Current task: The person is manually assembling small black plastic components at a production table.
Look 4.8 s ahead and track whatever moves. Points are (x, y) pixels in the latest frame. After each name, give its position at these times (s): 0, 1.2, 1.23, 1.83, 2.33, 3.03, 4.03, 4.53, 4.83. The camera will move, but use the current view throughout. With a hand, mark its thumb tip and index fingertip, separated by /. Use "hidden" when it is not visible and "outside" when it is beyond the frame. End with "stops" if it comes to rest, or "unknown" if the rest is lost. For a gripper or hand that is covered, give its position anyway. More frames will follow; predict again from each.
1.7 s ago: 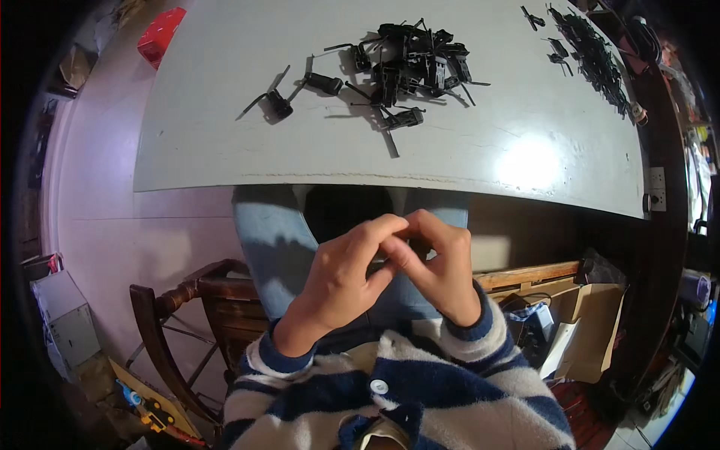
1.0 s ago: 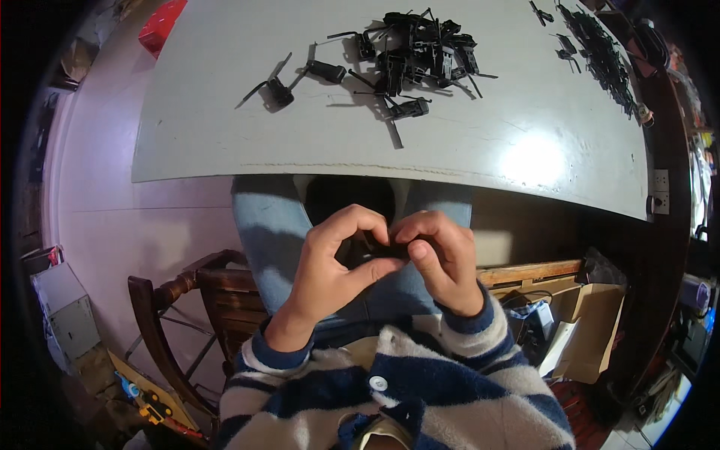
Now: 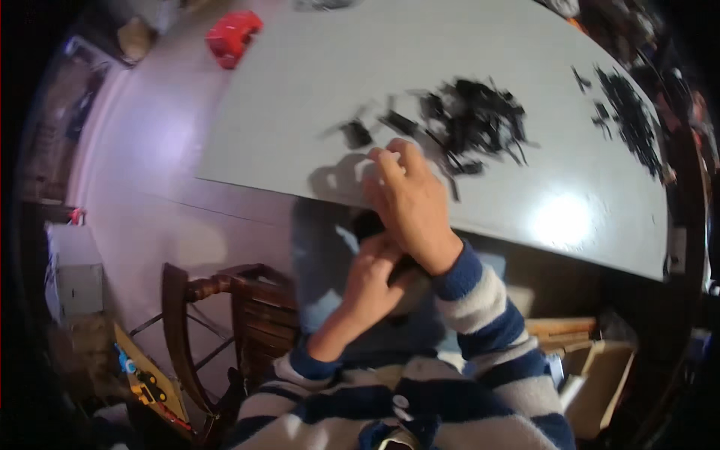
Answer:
small black plastic component: (357, 134) (409, 262) (409, 263) (426, 307) (431, 272) hidden hidden hidden hidden
small black plastic component: (462, 140) (462, 140) (462, 140) (462, 140) (462, 140) (467, 135) (433, 257) (427, 262) (436, 258)
left hand: (408, 271)/(408, 243) (418, 270)/(400, 260) (418, 273)/(403, 264) (417, 350)/(451, 291) (428, 283)/(427, 263) (399, 264)/(399, 274) (435, 263)/(435, 254) (425, 258)/(422, 257) (434, 265)/(441, 236)
right hand: (380, 181)/(381, 157) (417, 266)/(425, 261) (420, 268)/(425, 263) (451, 271)/(441, 289) (431, 280)/(438, 258) (466, 162)/(462, 143) (439, 254)/(441, 230) (431, 266)/(440, 254) (426, 265)/(439, 253)

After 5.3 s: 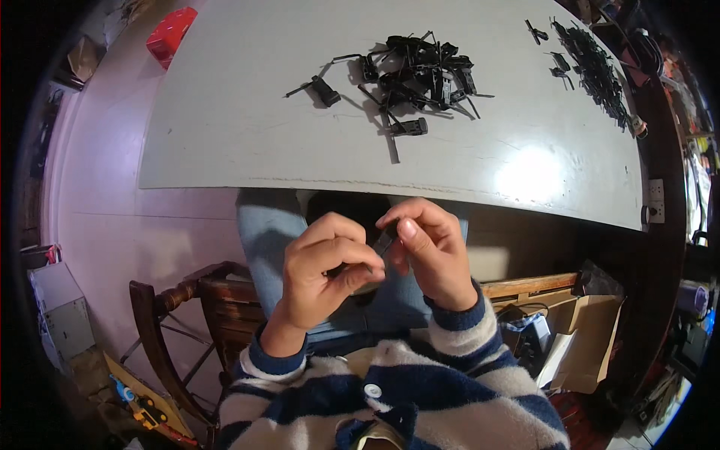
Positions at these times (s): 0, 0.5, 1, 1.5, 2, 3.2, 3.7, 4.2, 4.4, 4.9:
small black plastic component: (386, 238) (370, 245) (343, 234) hidden hidden hidden hidden hidden hidden hidden
small black plastic component: (409, 127) (409, 127) (406, 134) (384, 197) (383, 231) (375, 235) (379, 240) (380, 241) (378, 238) (304, 220)
left hand: (380, 267)/(365, 252) (378, 255)/(356, 250) (363, 237)/(360, 225) (381, 208)/(380, 182) (400, 237)/(394, 222) (371, 236)/(362, 215) (358, 227)/(364, 217) (393, 258)/(381, 226) (390, 248)/(380, 227) (295, 223)/(293, 214)
right hand: (405, 222)/(382, 224) (383, 255)/(375, 240) (425, 149)/(421, 132) (428, 178)/(397, 176) (406, 208)/(400, 232) (394, 230)/(390, 228) (400, 231)/(397, 232) (400, 232)/(401, 232) (397, 235)/(398, 239) (334, 136)/(334, 124)

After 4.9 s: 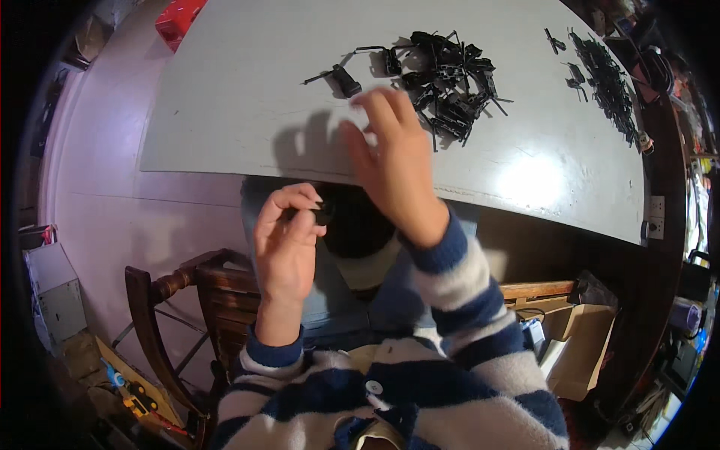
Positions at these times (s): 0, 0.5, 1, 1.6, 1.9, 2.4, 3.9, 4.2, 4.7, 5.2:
small black plastic component: (345, 81) (346, 170) (364, 228) (371, 239) (386, 234) (396, 232) (346, 248) (346, 252) (338, 233) hidden
small black plastic component: hidden hidden hidden hidden hidden hidden (466, 126) (473, 109) (392, 221) (385, 232)
left hand: (308, 216)/(307, 207) (333, 205)/(315, 180) (373, 235)/(366, 212) (363, 238)/(366, 231) (390, 241)/(383, 205) (376, 262)/(357, 226) (334, 216)/(342, 228) (348, 220)/(351, 220) (386, 239)/(366, 206) (397, 240)/(381, 228)
right hand: (353, 128)/(355, 116) (343, 174)/(338, 154) (378, 217)/(379, 239) (370, 245)/(385, 233) (383, 228)/(393, 221) (419, 225)/(391, 226) (461, 140)/(463, 122) (461, 119)/(470, 104) (415, 198)/(408, 203) (399, 238)/(408, 227)

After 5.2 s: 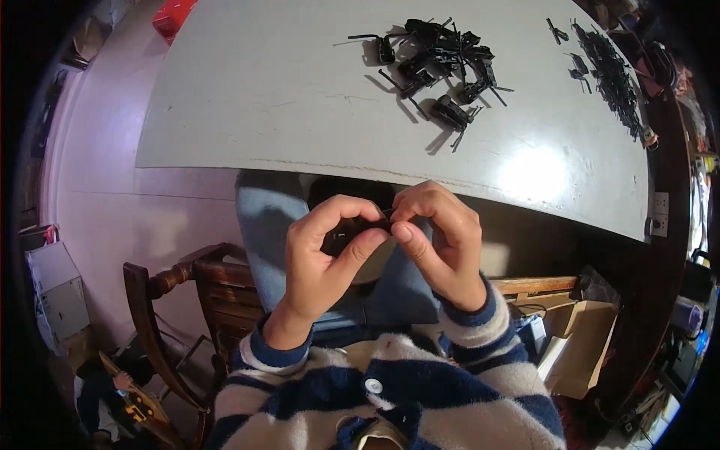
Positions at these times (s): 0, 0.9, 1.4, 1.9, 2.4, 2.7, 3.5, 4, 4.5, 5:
small black plastic component: (377, 226) (392, 240) (396, 240) (346, 267) hidden hidden hidden hidden hidden hidden
small black plastic component: (451, 112) (451, 112) (451, 112) (465, 99) (380, 201) (398, 227) (392, 221) (408, 229) (396, 240) (397, 252)
left hand: (390, 235)/(374, 222) (400, 254)/(397, 222) (385, 239)/(388, 233) (355, 229)/(358, 248) (381, 209)/(377, 178) (401, 239)/(396, 208) (389, 227)/(397, 196) (400, 249)/(389, 234) (406, 260)/(379, 236) (409, 269)/(395, 251)
right hand: (391, 232)/(401, 221) (421, 226)/(409, 206) (423, 227)/(413, 219) (474, 116)/(482, 98) (417, 210)/(413, 177) (420, 212)/(393, 179) (393, 234)/(405, 214) (432, 214)/(411, 216) (407, 254)/(411, 246) (403, 272)/(413, 255)

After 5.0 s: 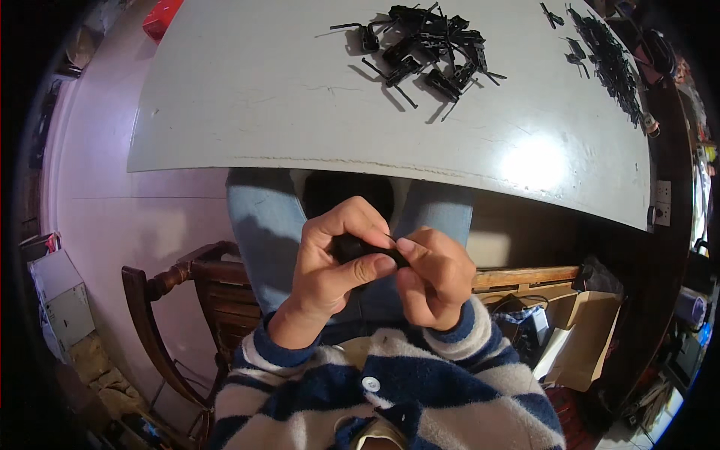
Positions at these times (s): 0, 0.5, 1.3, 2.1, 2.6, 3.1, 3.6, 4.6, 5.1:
small black plastic component: (402, 71) (402, 71) (402, 71) (401, 75) (358, 230) (369, 245) (383, 257) (304, 263) hidden
small black plastic component: (443, 85) (443, 85) (443, 85) (443, 85) (443, 85) (443, 85) (443, 85) (443, 90) (372, 238)
left hand: (396, 266)/(382, 247) (391, 270)/(378, 251) (381, 259)/(372, 241) (364, 237)/(363, 200) (359, 241)/(358, 206) (378, 258)/(376, 227) (393, 289)/(360, 257) (311, 231)/(315, 248) (377, 253)/(373, 224)
right hand: (392, 269)/(400, 251) (393, 264)/(401, 249) (389, 260)/(394, 235) (399, 93)/(395, 70) (396, 233)/(399, 224) (385, 246)/(392, 236) (448, 224)/(381, 246) (461, 129)/(453, 110) (413, 248)/(402, 221)

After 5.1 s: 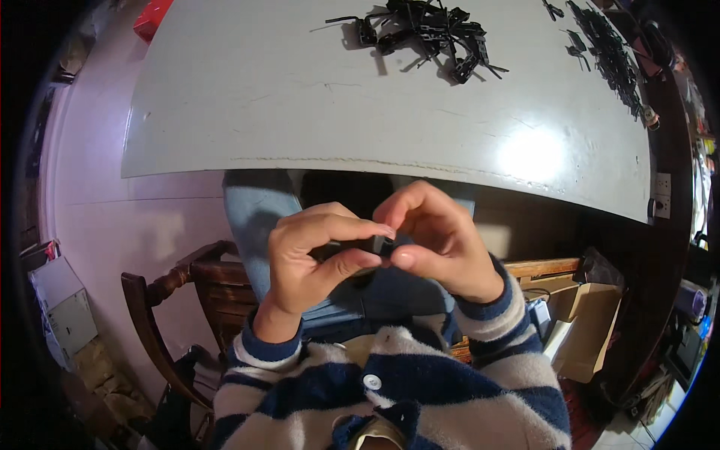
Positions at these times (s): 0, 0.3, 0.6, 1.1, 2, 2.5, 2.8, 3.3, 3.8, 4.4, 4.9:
small black plastic component: (377, 244) (384, 249) (384, 269) (382, 268) (337, 273) (332, 253) hidden hidden hidden hidden hidden
small black plastic component: (464, 70) (464, 70) (464, 70) (464, 70) (470, 71) (431, 191) (375, 250) (376, 267) (392, 280) (383, 321) (342, 250)
small black plastic component: (480, 51) (480, 51) (480, 51) (480, 51) (480, 51) (480, 51) (480, 51) (480, 51) (480, 51) (480, 51) (483, 77)
left hand: (381, 256)/(376, 226) (393, 264)/(384, 234) (395, 285)/(382, 248) (394, 293)/(366, 261) (321, 263)/(336, 253) (357, 244)/(352, 242) (365, 263)/(360, 236) (383, 281)/(372, 255) (385, 303)/(375, 263) (368, 337)/(379, 309) (304, 213)/(329, 231)
right hand: (419, 252)/(406, 222) (396, 251)/(402, 235) (397, 251)/(406, 246) (392, 248)/(375, 245) (494, 93)/(477, 63) (440, 213)/(431, 168) (481, 260)/(395, 200) (385, 273)/(391, 258) (437, 240)/(386, 250) (381, 335)/(372, 324) (486, 100)/(480, 83)

